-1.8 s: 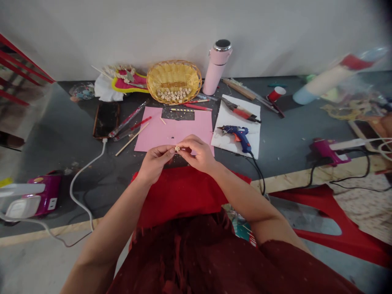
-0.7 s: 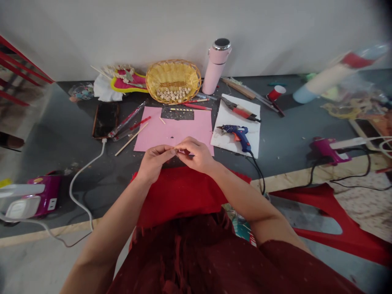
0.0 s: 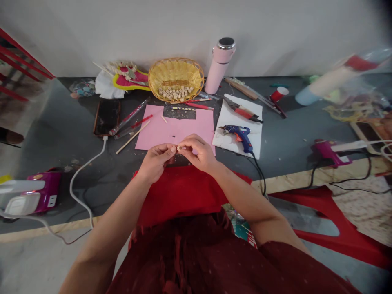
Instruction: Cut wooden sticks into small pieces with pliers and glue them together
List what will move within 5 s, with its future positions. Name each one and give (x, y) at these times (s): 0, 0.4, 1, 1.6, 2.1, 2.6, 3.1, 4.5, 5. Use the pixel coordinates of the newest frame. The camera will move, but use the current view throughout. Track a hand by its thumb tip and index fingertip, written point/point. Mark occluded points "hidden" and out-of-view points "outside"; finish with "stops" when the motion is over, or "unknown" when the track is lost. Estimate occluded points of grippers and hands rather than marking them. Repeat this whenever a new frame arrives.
small glued wooden craft piece: (178, 148) (179, 149) (179, 149) (180, 148) (179, 150) (177, 147) (173, 146) (188, 159) (183, 157)
blue hot glue gun: (241, 133) (241, 133) (241, 133) (241, 133) (241, 133) (241, 133) (243, 133) (239, 131) (252, 129)
left hand: (178, 149)/(179, 152) (179, 151)/(180, 152) (178, 151)/(180, 153) (177, 149)/(180, 153) (179, 150)/(181, 154) (175, 147)/(176, 148) (172, 144)/(172, 146) (187, 159)/(188, 159) (182, 154)/(181, 156)
right hand: (181, 152)/(178, 147) (180, 152)/(178, 149) (181, 152)/(178, 148) (180, 153)/(177, 148) (180, 153)/(177, 150) (182, 151)/(173, 142) (253, 140)/(250, 131) (250, 143)/(253, 135) (240, 138)/(238, 130)

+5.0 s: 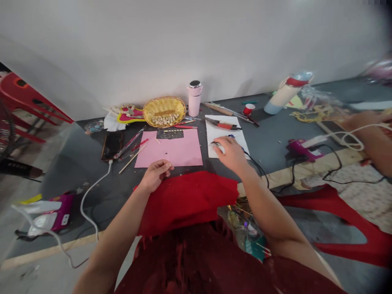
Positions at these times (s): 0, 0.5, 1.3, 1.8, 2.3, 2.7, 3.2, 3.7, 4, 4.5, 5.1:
small glued wooden craft piece: (172, 167) (156, 123) hidden hidden hidden hidden hidden hidden hidden hidden hidden
red pen: (136, 148) (136, 148) (136, 148) (136, 148) (136, 148) (133, 142) (121, 134) (112, 130) (110, 139) stops
long thin wooden stick: (132, 158) (132, 158) (132, 158) (132, 158) (132, 158) (132, 158) (132, 158) (132, 158) (141, 147) (146, 152) (152, 148)
left hand: (170, 165)/(171, 168) (159, 126)/(157, 125) (160, 114)/(157, 110) unknown
right hand: (216, 148)/(214, 141) (170, 166)/(164, 167) (170, 165)/(165, 165) (172, 161)/(165, 160) (173, 161)/(167, 160) (173, 163)/(167, 161) stops

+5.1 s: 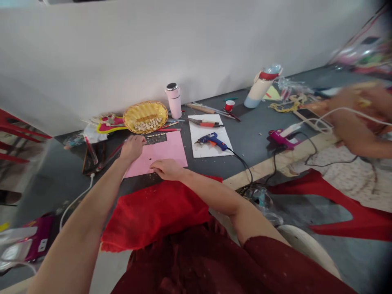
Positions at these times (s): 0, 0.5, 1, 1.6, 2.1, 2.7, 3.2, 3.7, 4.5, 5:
red-handled cutting pliers: (207, 124) (207, 124) (207, 124) (207, 124) (207, 124) (202, 123) (206, 111) (194, 97) (157, 159) (155, 166)
long thin wooden stick: (135, 156) hidden hidden (123, 166) stops
short wooden stick piece: hidden hidden hidden hidden hidden hidden hidden (100, 132) (126, 161) (131, 161)
left hand: (144, 143)/(145, 144) (130, 163)/(133, 160) (121, 171)/(130, 166) (125, 148)/(133, 141) (127, 133)/(129, 125) (124, 139)/(129, 135) (120, 136)/(124, 130) (108, 129)/(110, 131) (129, 163)/(131, 162) (133, 163)/(136, 163)
right hand: (154, 169)/(149, 169) (156, 168)/(149, 166) (157, 156)/(150, 145) (168, 129)/(164, 116) unknown

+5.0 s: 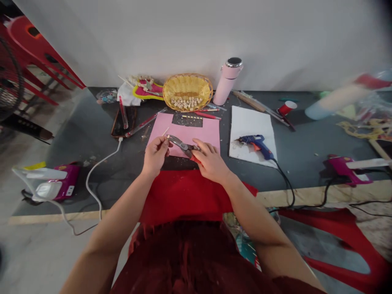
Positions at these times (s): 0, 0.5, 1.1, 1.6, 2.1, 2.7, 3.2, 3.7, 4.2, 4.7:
short wooden stick piece: (168, 137) (168, 140) (173, 146) stops
left hand: (169, 141)/(171, 142) (170, 143)/(174, 146) (176, 150)/(179, 147) (173, 150)/(178, 149) (173, 150)/(176, 157) (173, 150)/(175, 159) (171, 151)/(176, 155) (173, 152)/(177, 158) (168, 154)/(177, 155) (173, 151)/(178, 156)
right hand: (201, 161)/(191, 155) (199, 162)/(190, 156) (195, 165)/(188, 147) (197, 167)/(187, 149) (196, 168)/(187, 148) (197, 167)/(188, 149) stops

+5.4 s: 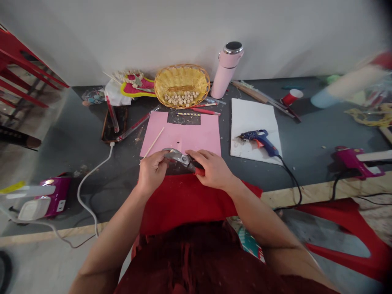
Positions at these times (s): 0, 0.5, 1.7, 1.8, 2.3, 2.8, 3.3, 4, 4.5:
left hand: (167, 157)/(173, 160) (167, 155)/(173, 152) (166, 157)/(174, 158) (166, 157)/(173, 159) (170, 156)/(173, 158) (169, 157)/(174, 164) (168, 155)/(173, 154) (169, 157)/(174, 162) (169, 157)/(175, 158)

